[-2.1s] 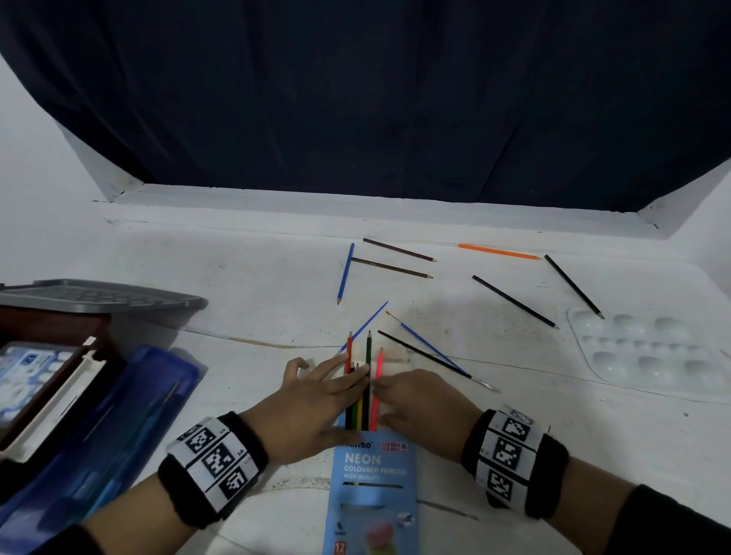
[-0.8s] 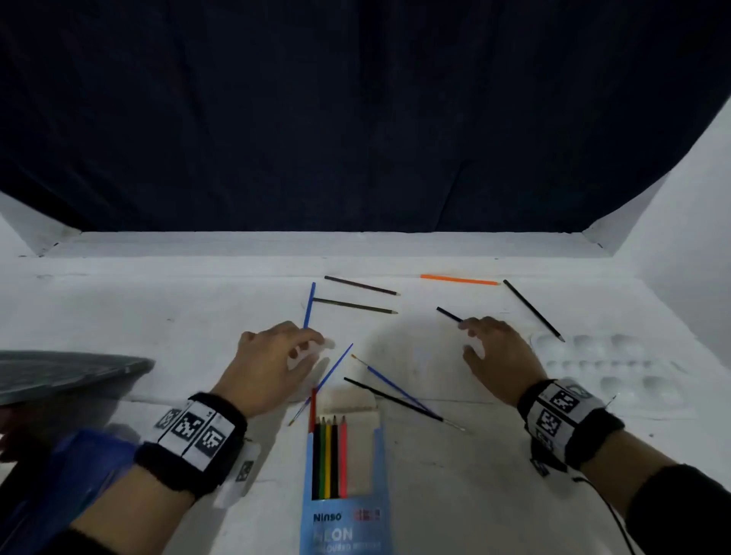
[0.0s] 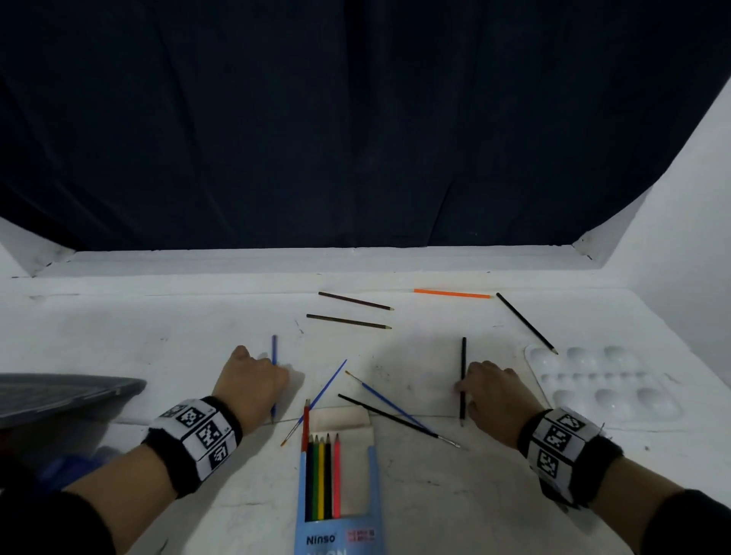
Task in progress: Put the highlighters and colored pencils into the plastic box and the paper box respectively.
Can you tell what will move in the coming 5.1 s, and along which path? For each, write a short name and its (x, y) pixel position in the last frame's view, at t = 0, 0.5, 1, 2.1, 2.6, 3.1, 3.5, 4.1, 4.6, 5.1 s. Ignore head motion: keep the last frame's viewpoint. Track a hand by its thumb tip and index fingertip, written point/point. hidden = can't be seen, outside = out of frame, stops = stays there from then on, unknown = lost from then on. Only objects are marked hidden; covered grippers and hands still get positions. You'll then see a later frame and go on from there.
light blue colored pencil box: (340, 529) (340, 529) (340, 529) outside outside outside (341, 492) stops
blue colored pencil: (274, 372) (254, 393) (328, 427) (353, 485) (338, 481) stops
dark purple colored pencil: (463, 379) (441, 359) (375, 430) (357, 472) (345, 480) stops
brown colored pencil: (348, 322) (348, 322) (348, 322) (348, 322) (348, 322) (348, 322) (348, 322) (365, 340) (371, 306) (339, 387)
black colored pencil: (527, 323) (527, 323) (527, 323) (527, 323) (527, 323) (527, 323) (527, 323) (520, 325) (469, 359) (395, 409)
left hand: (262, 387)/(274, 391) (261, 364)/(254, 376) (326, 403)/(325, 410) (327, 536)/(318, 475) (326, 537)/(324, 466) (337, 487)/(342, 452) (364, 337)/(369, 329) (347, 334)/(353, 339) (364, 313)/(363, 315) (335, 370)/(330, 368)
right hand: (473, 393)/(457, 388) (445, 338)/(447, 347) (381, 395)/(378, 397) (357, 480)/(352, 455) (348, 499)/(347, 510) (377, 467)/(362, 463) (515, 349)/(510, 336) (524, 341)/(530, 355) (450, 332)/(455, 341) (398, 360)/(402, 376)

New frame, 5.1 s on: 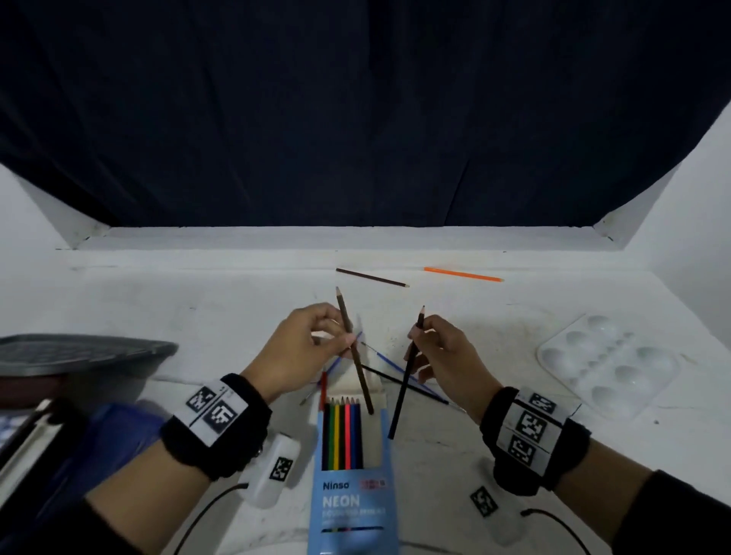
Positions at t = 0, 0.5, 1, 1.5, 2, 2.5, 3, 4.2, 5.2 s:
light blue colored pencil box: (354, 503) (354, 503) (352, 518) (353, 521) (353, 388) (353, 388) (353, 388) (353, 388) (348, 522)
brown colored pencil: (355, 350) (362, 417) (362, 438) (362, 437) (363, 445) hidden hidden hidden hidden
black colored pencil: (408, 373) (393, 379) (379, 418) (368, 436) (370, 443) hidden hidden hidden hidden
dark brown colored pencil: (372, 277) (372, 277) (372, 277) (372, 277) (372, 277) (380, 278) (375, 297) (358, 393) (374, 444)
orange colored pencil: (464, 274) (464, 274) (464, 274) (464, 274) (464, 274) (464, 274) (459, 286) (417, 377) (383, 380)
left hand: (352, 335)/(347, 332) (373, 417)/(346, 407) (343, 466)/(345, 421) (339, 468)/(337, 432) (358, 399)/(345, 400) (368, 287)/(383, 275) (364, 286)/(370, 294) (358, 376)/(351, 376) (347, 470)/(355, 408)
right hand: (411, 328)/(415, 343) (395, 336)/(390, 344) (373, 389)/(375, 352) (364, 471)/(377, 447) (388, 372)/(390, 382) (463, 278)/(467, 266) (486, 289)/(476, 288) (423, 383)/(422, 375) (381, 350)/(379, 327)

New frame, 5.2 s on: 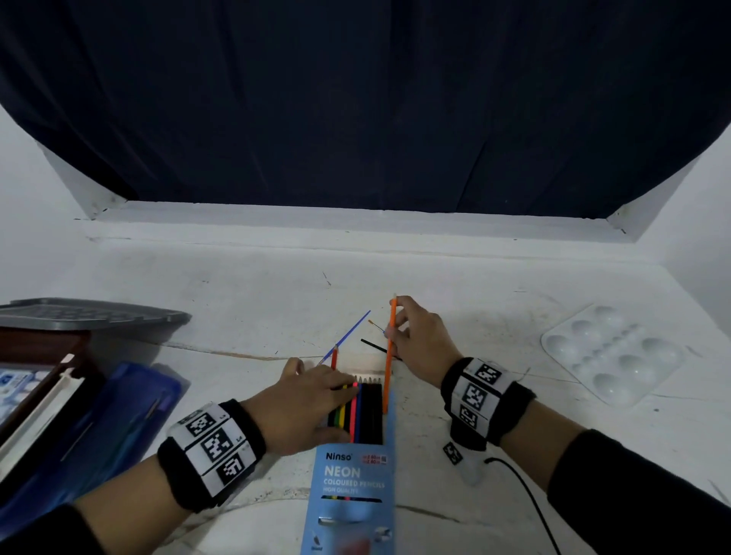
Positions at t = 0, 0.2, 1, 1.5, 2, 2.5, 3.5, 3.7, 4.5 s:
light blue colored pencil box: (351, 485) (351, 484) (352, 491) (355, 499) (357, 498) (355, 491) (338, 430) (326, 431) (258, 417)
orange colored pencil: (389, 355) (384, 387) (387, 408) (386, 412) hidden hidden hidden hidden hidden
red colored pencil: (335, 360) (335, 360) (334, 361) (330, 390) (329, 391) (327, 392) hidden hidden hidden
left hand: (352, 435)/(362, 380) (346, 447)/(344, 403) (351, 448)/(354, 378) (343, 455)/(330, 429) (339, 454)/(336, 401) (344, 438)/(323, 423) (333, 312)/(329, 300) (329, 332)/(321, 313) (293, 365)/(292, 351)
right hand: (389, 325)/(389, 304) (377, 361)/(377, 328) (386, 436)/(380, 415) (392, 433)/(379, 417) (391, 436)/(376, 391) (374, 403)/(394, 409) (362, 306)/(362, 288) (355, 333)/(356, 310) (346, 372)/(333, 349)

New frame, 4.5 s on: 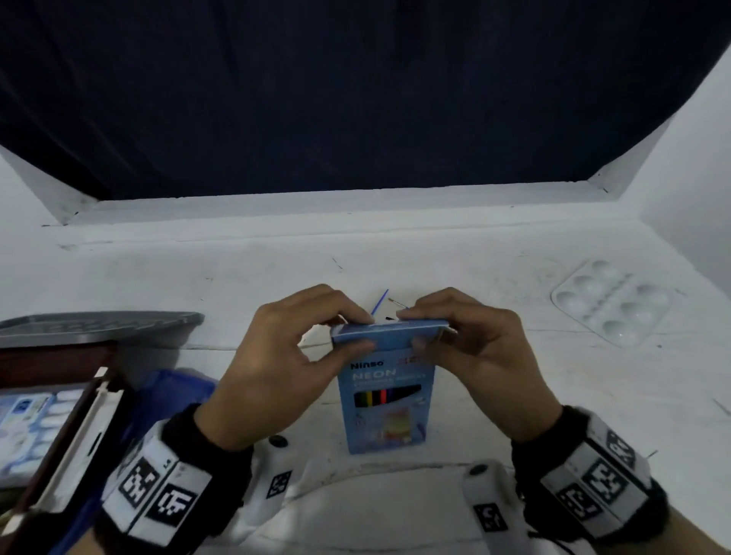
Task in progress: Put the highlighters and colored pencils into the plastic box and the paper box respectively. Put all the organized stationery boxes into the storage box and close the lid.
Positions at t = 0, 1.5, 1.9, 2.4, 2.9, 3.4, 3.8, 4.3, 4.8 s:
light blue colored pencil box: (386, 389) (314, 466) (296, 437) (300, 429) stops
translucent blue pencil pouch: (160, 406) (160, 406) (160, 406) (175, 479) (209, 428) (158, 381) outside outside outside
left hand: (369, 342)/(367, 329) outside outside outside outside outside outside outside outside
right hand: (416, 344)/(404, 322) (318, 396)/(293, 356) (303, 399)/(277, 380) (74, 510)/(120, 452) (146, 445)/(178, 396) (57, 405)/(127, 354) outside outside outside

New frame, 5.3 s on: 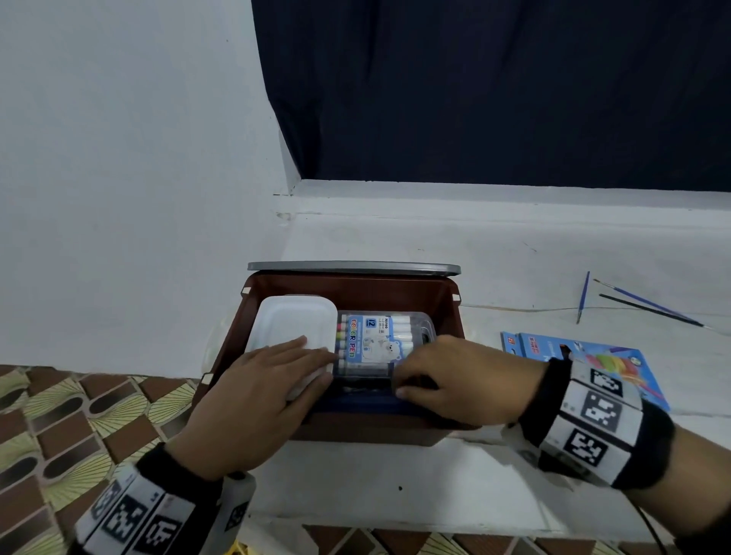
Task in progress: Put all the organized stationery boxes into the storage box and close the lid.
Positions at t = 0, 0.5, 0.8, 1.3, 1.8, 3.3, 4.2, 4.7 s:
light blue colored pencil box: (580, 360) (580, 360) (580, 360) (580, 360) (580, 366) (370, 370) (334, 396) (359, 399)
translucent blue pencil pouch: (360, 400) (367, 399) (390, 403) stops
plastic container with white lid: (292, 341) (293, 339) (288, 347) (288, 347) (288, 347) (296, 315) (292, 341) (292, 336)
left hand: (328, 379)/(340, 355) (343, 369)/(337, 351) (406, 345)/(407, 342) (527, 353)/(517, 350) (499, 361)/(488, 350) (295, 394)/(311, 351) (283, 356)/(303, 345) (318, 389)/(326, 396)
right hand: (389, 388)/(400, 396) (385, 398)/(409, 422) (469, 362)/(457, 359) (644, 371)/(633, 357) (604, 396)/(579, 355) (388, 364)/(380, 337) (354, 396)/(352, 396) (382, 385)/(389, 407)

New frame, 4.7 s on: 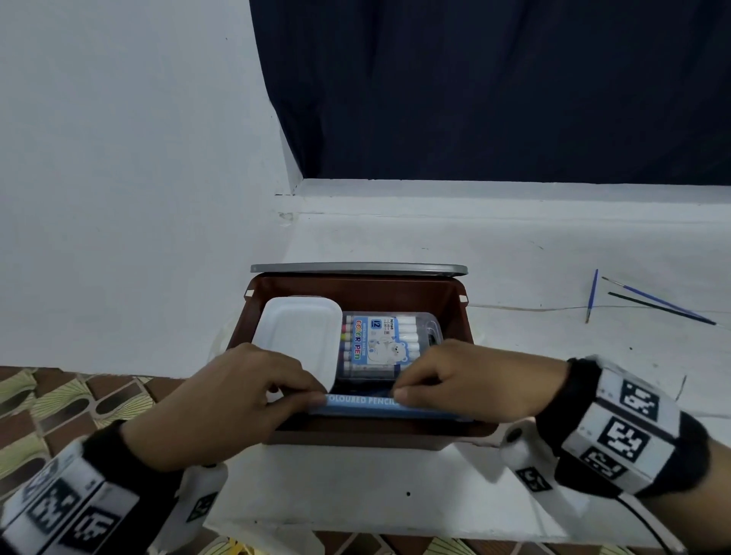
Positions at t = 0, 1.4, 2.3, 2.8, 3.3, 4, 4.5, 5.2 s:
light blue colored pencil box: (365, 405) (548, 286) (501, 336) (501, 336) (501, 336) (501, 336) (532, 351) (405, 369)
translucent blue pencil pouch: (398, 408) (398, 408) (355, 399) (324, 383) (336, 368) (366, 403) stops
left hand: (324, 395)/(332, 402) (321, 395)/(329, 368) (310, 345)/(322, 338) (303, 321)/(318, 324) (306, 330)/(323, 330) (314, 399)/(328, 373) (320, 403)/(328, 370) (310, 355)/(315, 340)
right hand: (389, 390)/(397, 412) (588, 301)/(584, 314) (392, 393)/(388, 368) (384, 369)/(392, 373) (398, 405)/(370, 402) (496, 310)/(486, 307) (507, 353)/(521, 347) (422, 360)/(370, 334)

